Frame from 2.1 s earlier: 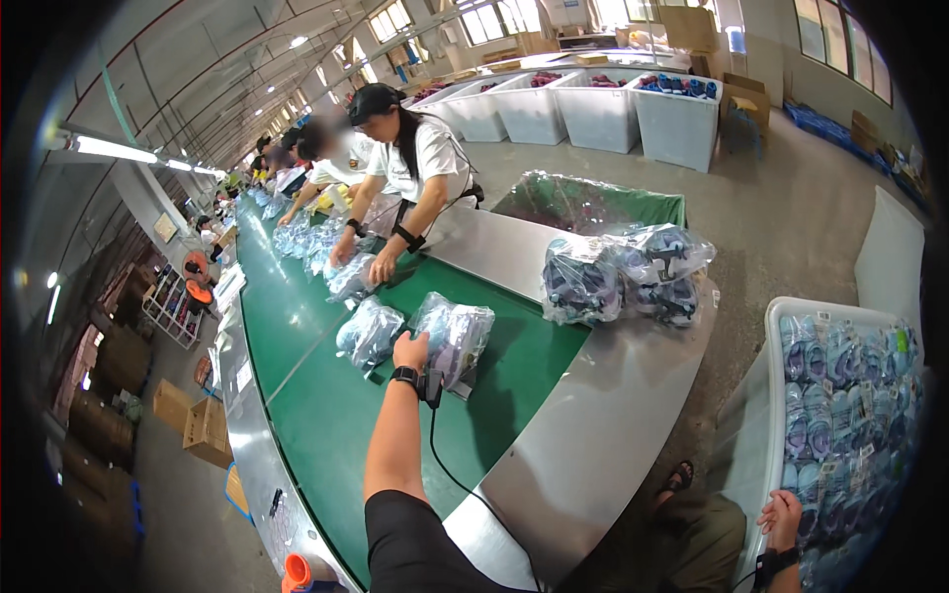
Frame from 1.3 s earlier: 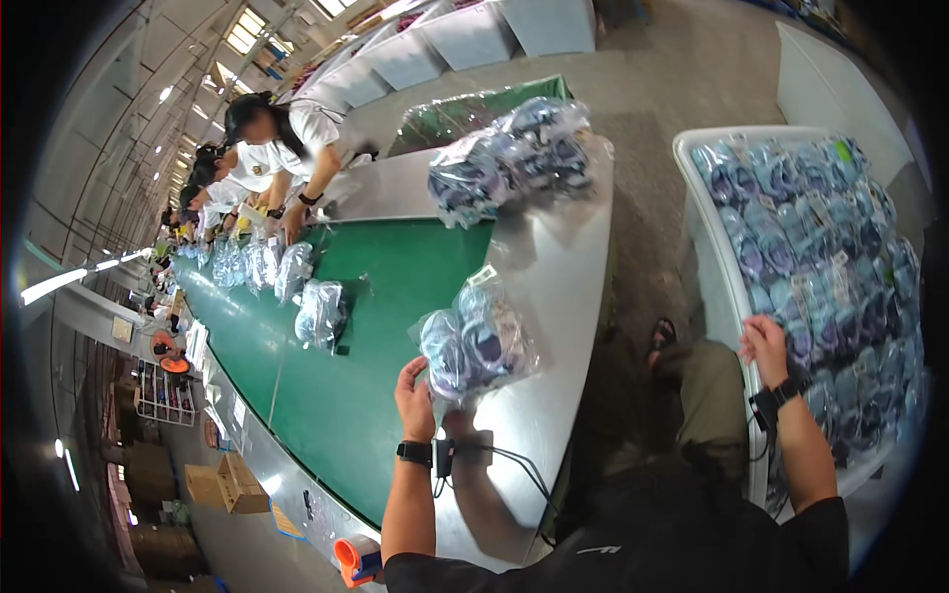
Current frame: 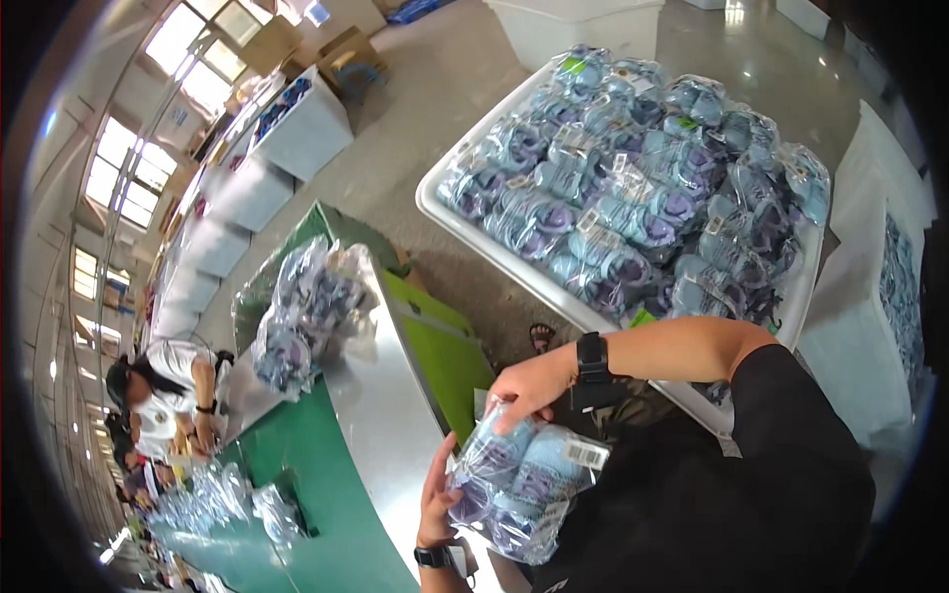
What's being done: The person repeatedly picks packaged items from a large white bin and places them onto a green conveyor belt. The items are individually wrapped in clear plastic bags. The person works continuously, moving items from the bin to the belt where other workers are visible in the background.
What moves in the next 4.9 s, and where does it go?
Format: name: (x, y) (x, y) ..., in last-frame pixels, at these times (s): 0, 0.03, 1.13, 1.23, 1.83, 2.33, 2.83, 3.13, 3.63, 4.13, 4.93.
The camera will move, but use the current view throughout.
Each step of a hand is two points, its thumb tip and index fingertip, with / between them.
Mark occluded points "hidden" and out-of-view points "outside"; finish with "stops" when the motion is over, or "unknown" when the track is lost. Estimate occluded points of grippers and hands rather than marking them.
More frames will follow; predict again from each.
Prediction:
bagged pair of light blue clogs: (522, 482) (521, 482) (544, 90) stops
bagged pair of light blue clogs: (277, 513) (277, 513) (277, 513) (277, 513) (277, 513) (295, 502) (299, 499) (294, 504) (309, 490) (348, 484) (441, 481)
left hand: (459, 493)/(452, 438) (458, 488)/(451, 436) (424, 465)/(424, 461) (423, 463)/(424, 456) (369, 471)/(357, 465) (331, 502)/(308, 511) (321, 500)/(331, 496) (301, 501)/(288, 507) (330, 492)/(315, 502) (337, 512)/(352, 497) (389, 513)/(403, 484)
right hand: (491, 426)/(503, 424) (495, 424)/(504, 421) (531, 145)/(533, 153) (530, 161)/(531, 168) (609, 250)/(602, 257) (605, 268)/(600, 272) (600, 271)/(592, 274) (607, 280)/(599, 284) (606, 286)/(599, 289) (602, 305)/(592, 307) (542, 380)/(529, 376)

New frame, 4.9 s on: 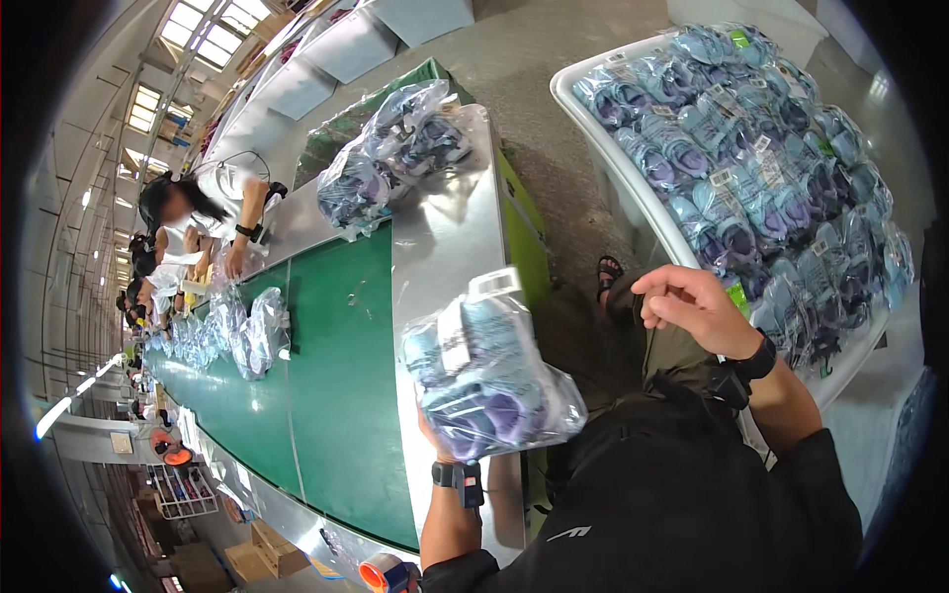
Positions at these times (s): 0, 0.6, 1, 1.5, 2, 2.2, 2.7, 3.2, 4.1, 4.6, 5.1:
bagged pair of light blue clogs: (486, 374) (566, 407) (622, 358) (730, 66) (757, 80) stops
bagged pair of light blue clogs: (268, 326) (268, 326) (268, 326) (268, 326) (268, 326) (268, 326) (268, 326) (300, 325) (371, 344) (514, 389) (612, 385)
left hand: (414, 392)/(442, 365) (485, 388)/(522, 366) (489, 355)/(526, 343) (442, 371)/(464, 356) (432, 377)/(447, 362) (412, 366)/(420, 358) (314, 333)/(306, 336) (306, 333)/(294, 339) (331, 372)/(350, 342) (443, 371)/(488, 353) (528, 342)/(563, 355)
right hand: (658, 302)/(641, 293) (598, 330)/(583, 313) (627, 287)/(629, 284) (772, 92)/(762, 104) (671, 176)/(666, 185) (667, 218)/(663, 225) (688, 234)/(683, 236) (687, 240)/(683, 242) (676, 234)/(670, 235) (618, 275)/(602, 285) (625, 335)/(618, 339)

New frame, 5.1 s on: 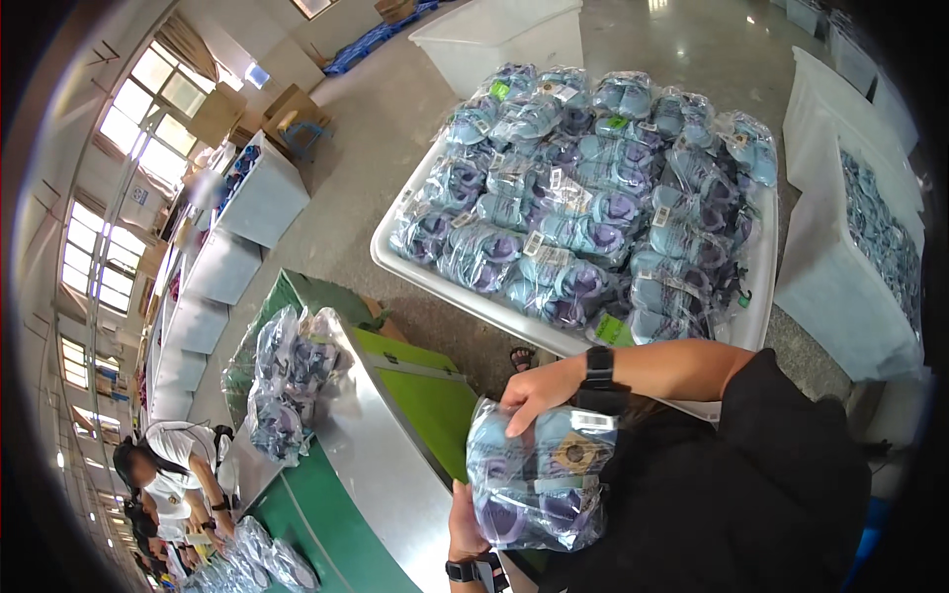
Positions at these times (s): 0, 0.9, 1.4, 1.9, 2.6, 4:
bagged pair of light blue clogs: (538, 474) (561, 241) (596, 131) stops
bagged pair of light blue clogs: (289, 565) (289, 565) (289, 565) (289, 565) (301, 559) (340, 532)
left hand: (455, 481)/(494, 471) (416, 514)/(431, 502) (422, 517)/(434, 507) (420, 520)/(432, 506) (322, 557)/(310, 568) (333, 563)/(331, 544)
right hand: (512, 441)/(518, 440) (595, 197)/(580, 203) (563, 215)/(565, 227) (532, 332)/(534, 338) (553, 311)/(553, 314) (543, 323)/(541, 329)

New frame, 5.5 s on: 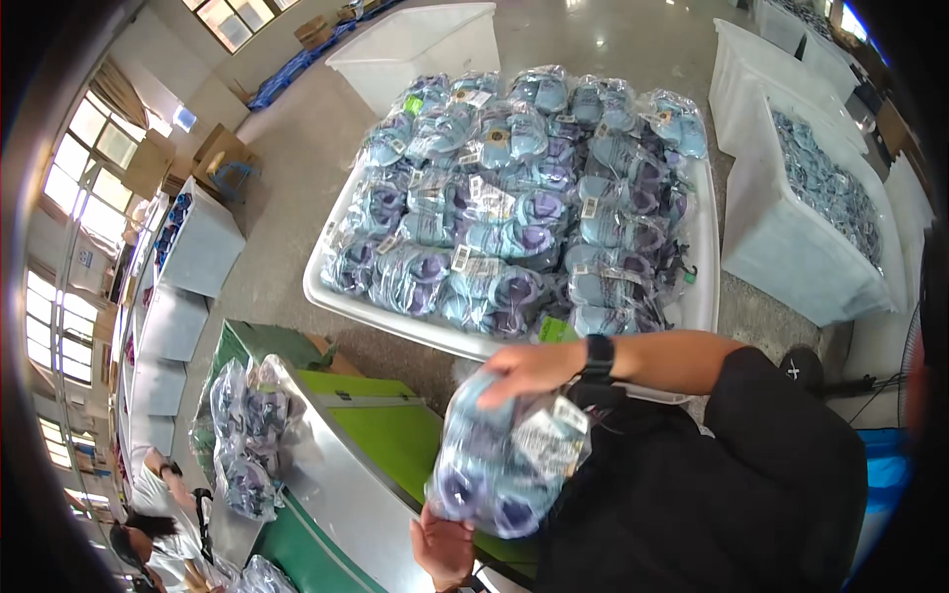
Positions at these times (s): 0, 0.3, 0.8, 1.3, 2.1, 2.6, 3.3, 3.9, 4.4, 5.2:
bagged pair of light blue clogs: (506, 455) (541, 209) (579, 147) stops
left hand: (405, 520)/(433, 491) (388, 539)/(404, 512) (393, 549)/(403, 525) (404, 531)/(400, 522) (402, 500)/(396, 486) (403, 498)/(397, 486) (403, 499)/(398, 487) (403, 501)/(399, 491) (402, 505)/(398, 495) (396, 524)/(392, 515)
right hand: (482, 403)/(488, 401) (598, 175)/(579, 180) (567, 191)/(562, 206) (466, 339)/(468, 343) (476, 370)/(475, 358) stops

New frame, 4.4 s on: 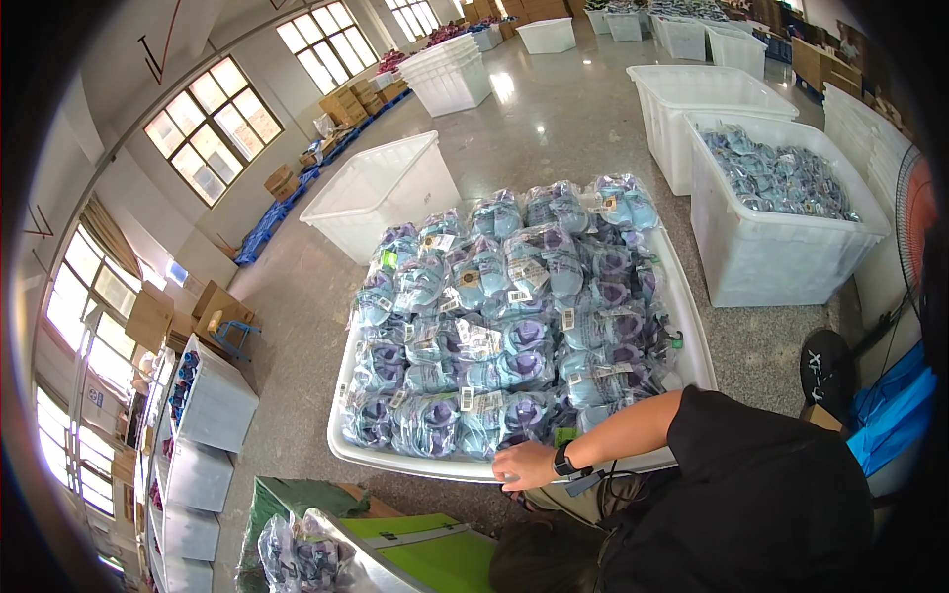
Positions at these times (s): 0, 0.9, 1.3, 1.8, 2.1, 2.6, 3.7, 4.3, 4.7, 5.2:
bagged pair of light blue clogs: hidden hidden outside outside outside outside outside (575, 575) (584, 430) (625, 248)
left hand: outside outside outside outside outside outside outside outside/(541, 564) (515, 585)/(489, 566) outside
right hand: (508, 489)/(504, 477) (507, 486)/(505, 475) (518, 469)/(515, 460) (525, 466)/(522, 458) unknown

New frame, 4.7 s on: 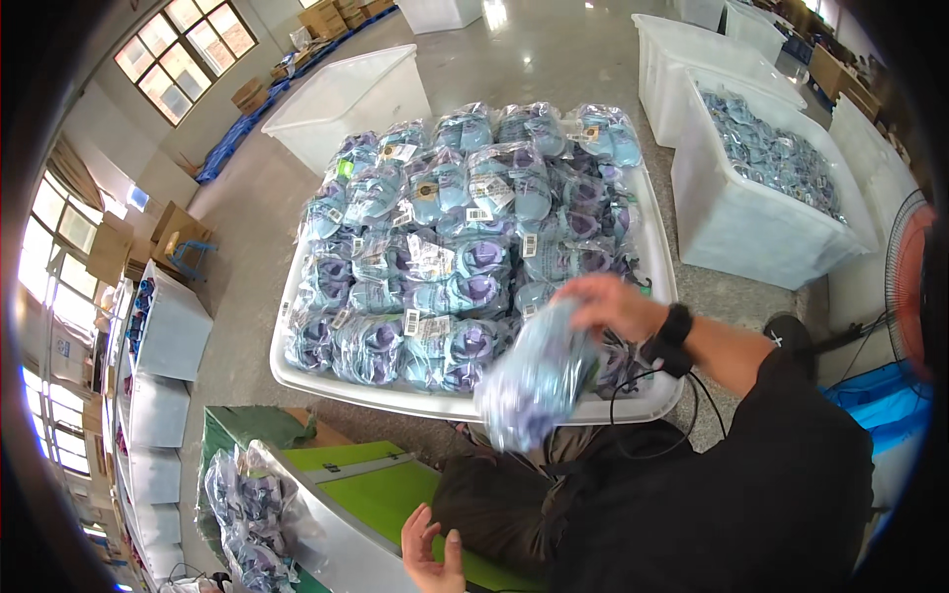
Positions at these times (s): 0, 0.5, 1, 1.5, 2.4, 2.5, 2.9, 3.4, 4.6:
bagged pair of light blue clogs: (537, 372) (603, 181) stops
bagged pair of light blue clogs: outside outside outside outside outside outside outside (489, 557) (616, 270)
left hand: (455, 537)/(428, 514) (434, 563)/(413, 548) (433, 587)/(412, 577) outside outside outside outside outside/(430, 551) (423, 583)/(412, 565)
right hand: (578, 324)/(560, 306) (627, 210)/(624, 214) (605, 237)/(611, 225) (489, 335)/(480, 325) (489, 403)/(485, 402) (484, 416)/(478, 414) (473, 454)/(462, 450) (467, 490)/(468, 495) (631, 319)/(629, 333)

